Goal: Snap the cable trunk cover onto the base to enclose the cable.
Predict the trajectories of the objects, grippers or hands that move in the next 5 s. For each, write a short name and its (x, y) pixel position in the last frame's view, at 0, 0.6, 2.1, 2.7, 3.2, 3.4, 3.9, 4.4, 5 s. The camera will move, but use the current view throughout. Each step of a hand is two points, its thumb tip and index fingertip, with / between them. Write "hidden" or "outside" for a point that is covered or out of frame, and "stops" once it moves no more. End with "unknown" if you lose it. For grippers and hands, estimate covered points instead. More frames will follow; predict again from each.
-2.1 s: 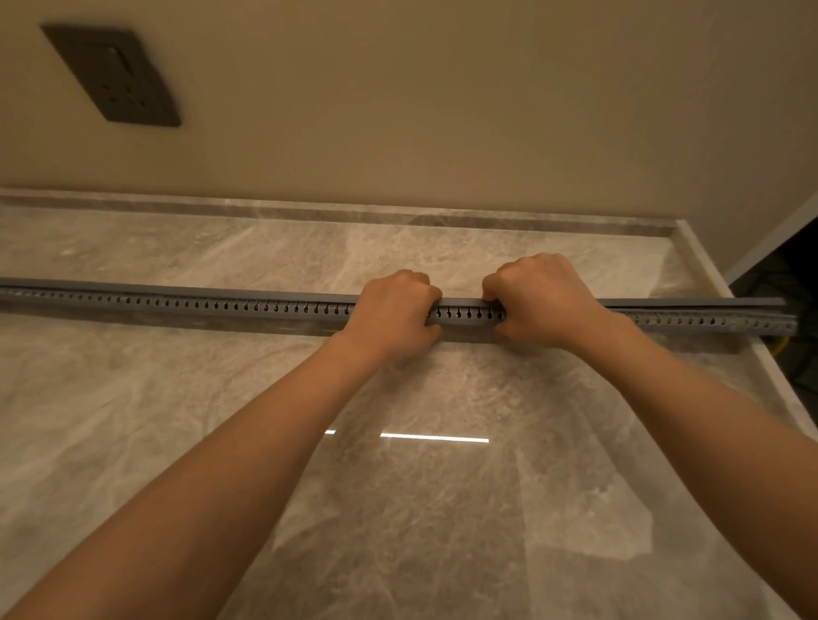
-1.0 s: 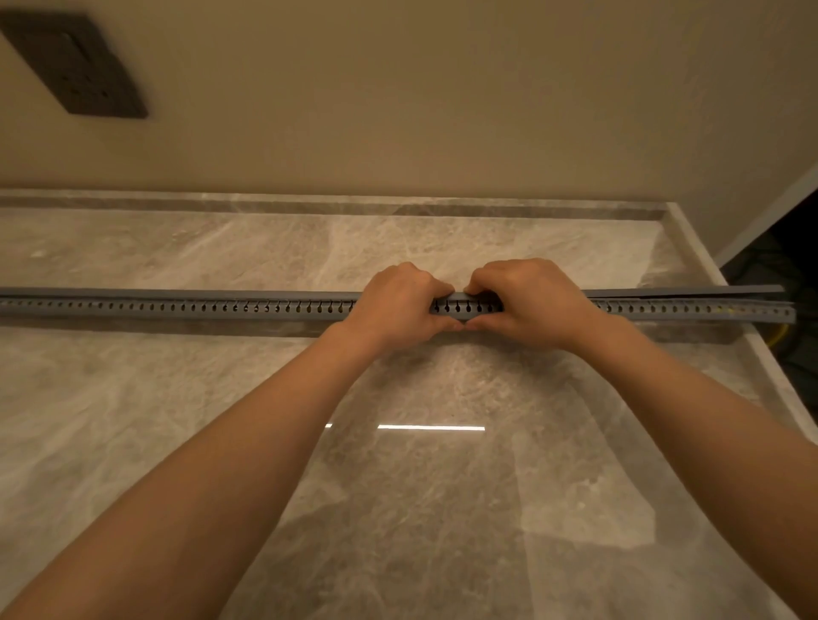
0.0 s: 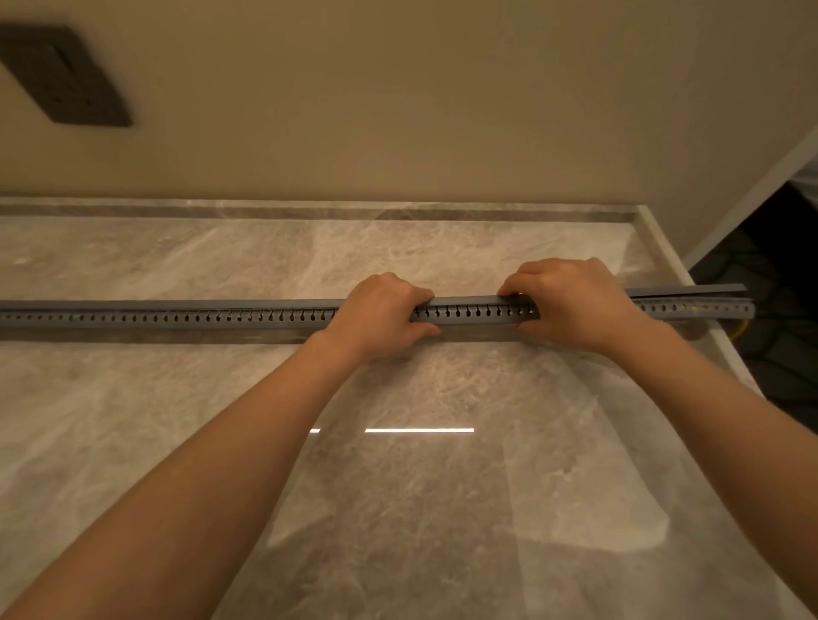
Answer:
grey slotted cable trunk with cover: (381, 312) (385, 313) (433, 309) (430, 310) (436, 310) (441, 311) (447, 308) (447, 309) (464, 309)
left hand: (443, 320)/(421, 313) (437, 324)/(414, 321) (496, 320)/(486, 307) (561, 315)/(549, 296) (570, 310)/(561, 282) (570, 310)/(561, 284) (569, 312)/(559, 289) (567, 313)/(556, 289) (593, 307)/(579, 292)
right hand: (513, 312)/(497, 290) (510, 308)/(493, 294) (585, 321)/(570, 300) (583, 314)/(577, 304) (579, 312)/(568, 293) (589, 316)/(592, 305) (655, 311)/(644, 285) (647, 310)/(652, 295) (647, 311)/(654, 293)

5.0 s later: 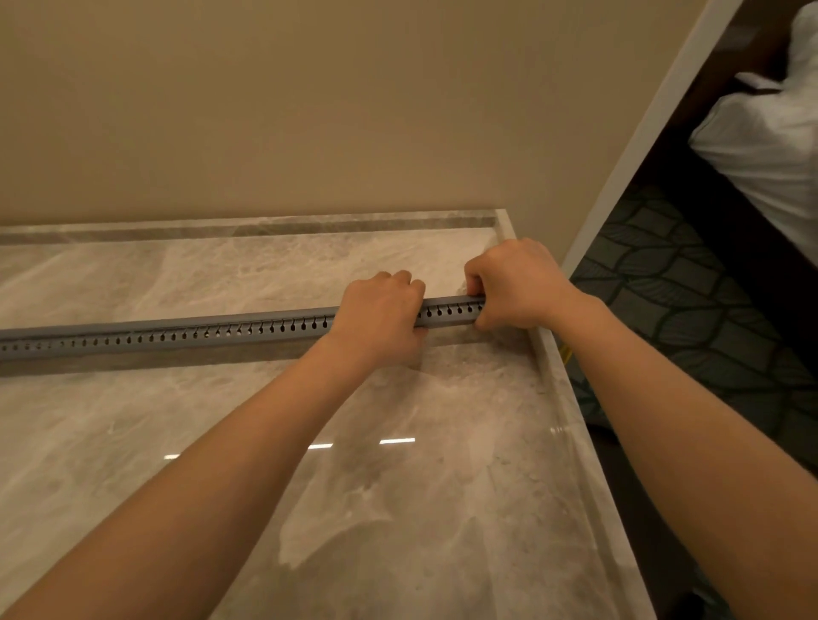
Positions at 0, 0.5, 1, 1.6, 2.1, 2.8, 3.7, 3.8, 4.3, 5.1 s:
grey slotted cable trunk with cover: (281, 326) (323, 322) (338, 322) (338, 322) (340, 320) (339, 318) (340, 320) (339, 319) (333, 322) (340, 320)
left hand: (422, 316)/(408, 301) (460, 314)/(444, 306) (474, 324)/(443, 305) (473, 323)/(445, 309) (471, 324)/(444, 309) (493, 320)/(472, 301) (484, 303)/(478, 301) (486, 303)/(478, 301) (487, 303)/(478, 301) (490, 317)/(469, 309)
right hand: (478, 316)/(477, 299) (466, 309)/(479, 298) (531, 315)/(508, 290) (553, 302)/(547, 291) (544, 303)/(530, 285) (558, 313)/(544, 295) (561, 321)/(546, 297) (560, 322)/(545, 298) (559, 325)/(544, 299) (496, 263)/(513, 294)

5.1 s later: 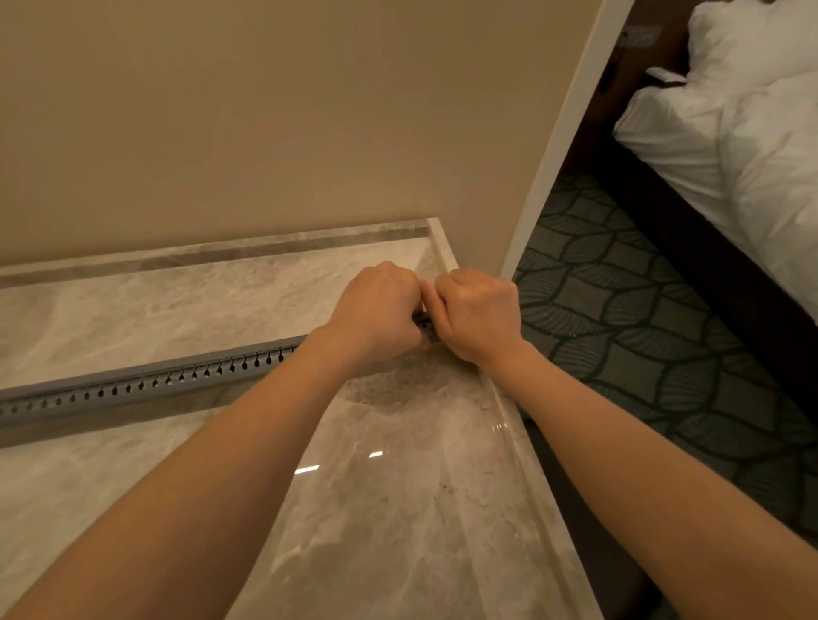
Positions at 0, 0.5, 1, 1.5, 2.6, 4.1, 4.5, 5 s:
grey slotted cable trunk with cover: (262, 358) (260, 359) (255, 354) (247, 352) (235, 356) (246, 302) (241, 287) (222, 284)
left hand: (427, 334)/(403, 330) (422, 291)/(415, 320) (426, 262)/(405, 313) (451, 294)/(422, 309) (337, 359)/(333, 335) (101, 296)/(128, 268) (102, 269)/(126, 246) (108, 272)/(93, 234)
right hand: (426, 278)/(448, 308) (434, 261)/(450, 297) (437, 256)/(452, 296) (429, 268)/(446, 296) (367, 341)/(364, 331) (333, 266)/(360, 244) (334, 235)/(350, 212) (340, 240)/(331, 214)

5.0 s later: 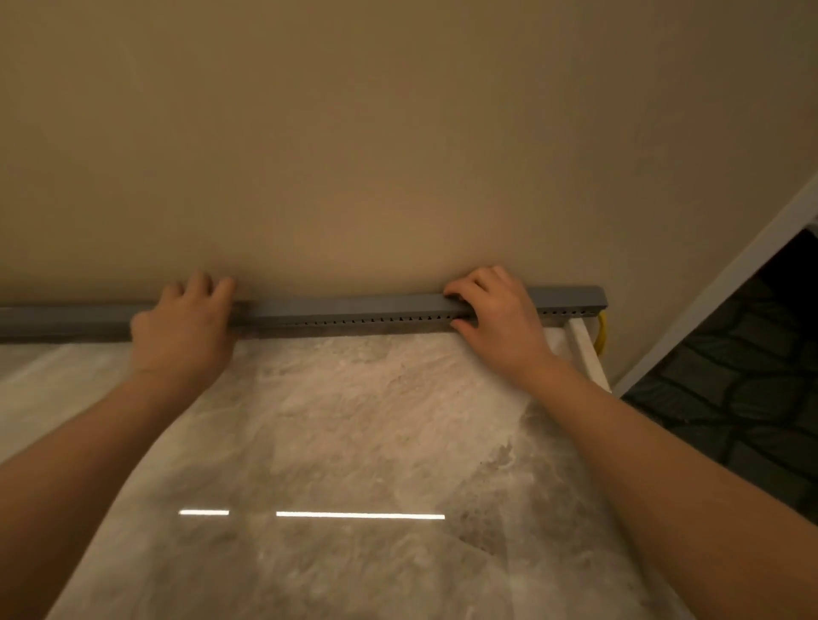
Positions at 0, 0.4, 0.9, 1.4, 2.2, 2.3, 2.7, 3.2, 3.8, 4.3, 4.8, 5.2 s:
grey slotted cable trunk with cover: (313, 312) (265, 289) (265, 289) (265, 289) (238, 306) (237, 309) (205, 307) (178, 308) (94, 303) outside outside outside
yellow cable pair: (601, 332) (601, 332) (601, 332) (601, 332) (601, 332) (601, 332) (601, 332) (601, 332) (601, 332) (601, 332) outside outside
left hand: (229, 332)/(223, 293) (89, 417)/(66, 395) outside outside outside outside outside outside outside outside outside outside
right hand: (460, 322)/(455, 294) (264, 348)/(244, 325) outside outside outside outside outside outside outside/(77, 297) outside outside outside

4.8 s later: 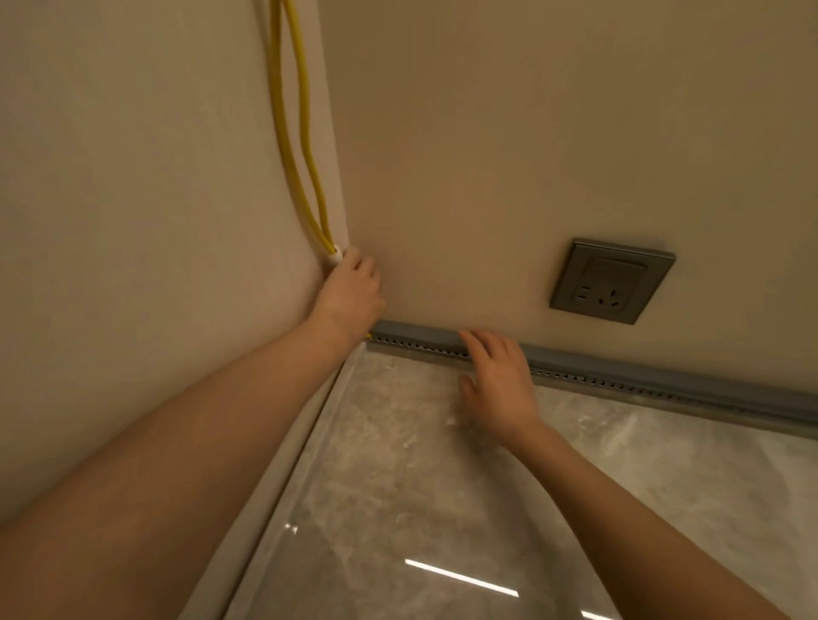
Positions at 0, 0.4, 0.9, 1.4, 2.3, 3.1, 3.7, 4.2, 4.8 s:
grey slotted cable trunk with cover: (575, 368) (571, 368) (555, 366) (557, 366) (593, 371) (623, 374) (643, 380) (772, 403) (803, 404)
yellow cable pair: (320, 224) (312, 231) (316, 236) (320, 232) outside stops
left hand: (366, 297)/(365, 289) (373, 318)/(374, 318) (370, 323)/(372, 325) (373, 317)/(374, 320) (484, 353)/(482, 367) (460, 340)/(458, 350) (616, 396)/(623, 415) (737, 393)/(728, 418) (737, 367)/(713, 408)
right hand: (467, 374)/(465, 328) (483, 361)/(489, 337) (477, 363)/(487, 337) (477, 363)/(486, 336) (566, 368)/(562, 355) (613, 368)/(650, 378) (621, 365)/(626, 373) (814, 426)/(802, 423) outside

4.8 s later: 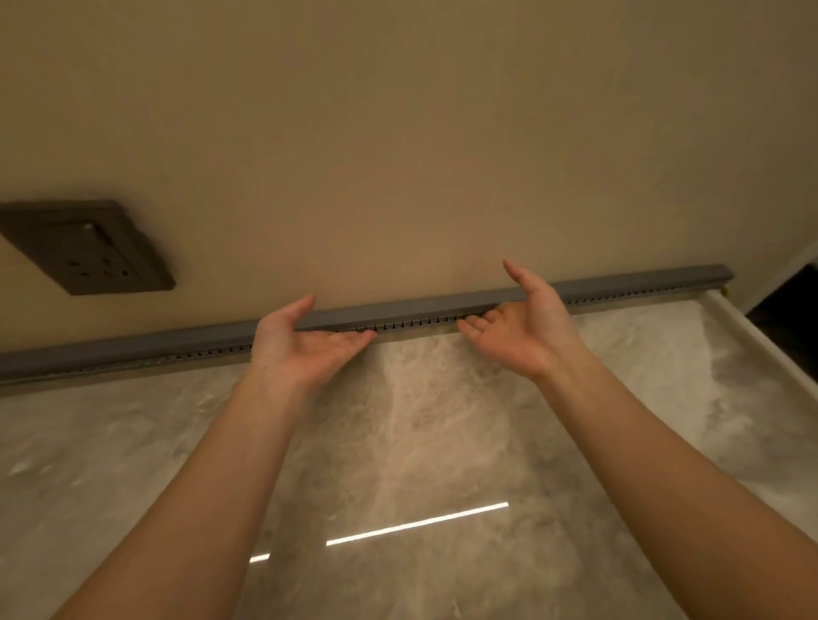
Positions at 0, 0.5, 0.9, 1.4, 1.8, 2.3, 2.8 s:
grey slotted cable trunk with cover: (396, 314) (437, 315) (497, 307) (525, 300) stops
left hand: (323, 298)/(347, 340) (401, 305)/(403, 335) (554, 296)/(538, 321) (563, 280)/(568, 310) (559, 278)/(573, 311) (586, 278)/(591, 305) (589, 282)/(602, 310)
right hand: (494, 262)/(477, 305) (517, 283)/(494, 317) (667, 269)/(623, 302) (731, 254)/(655, 290) (714, 277)/(659, 293) (709, 286)/(719, 265) (691, 300)/(722, 266)

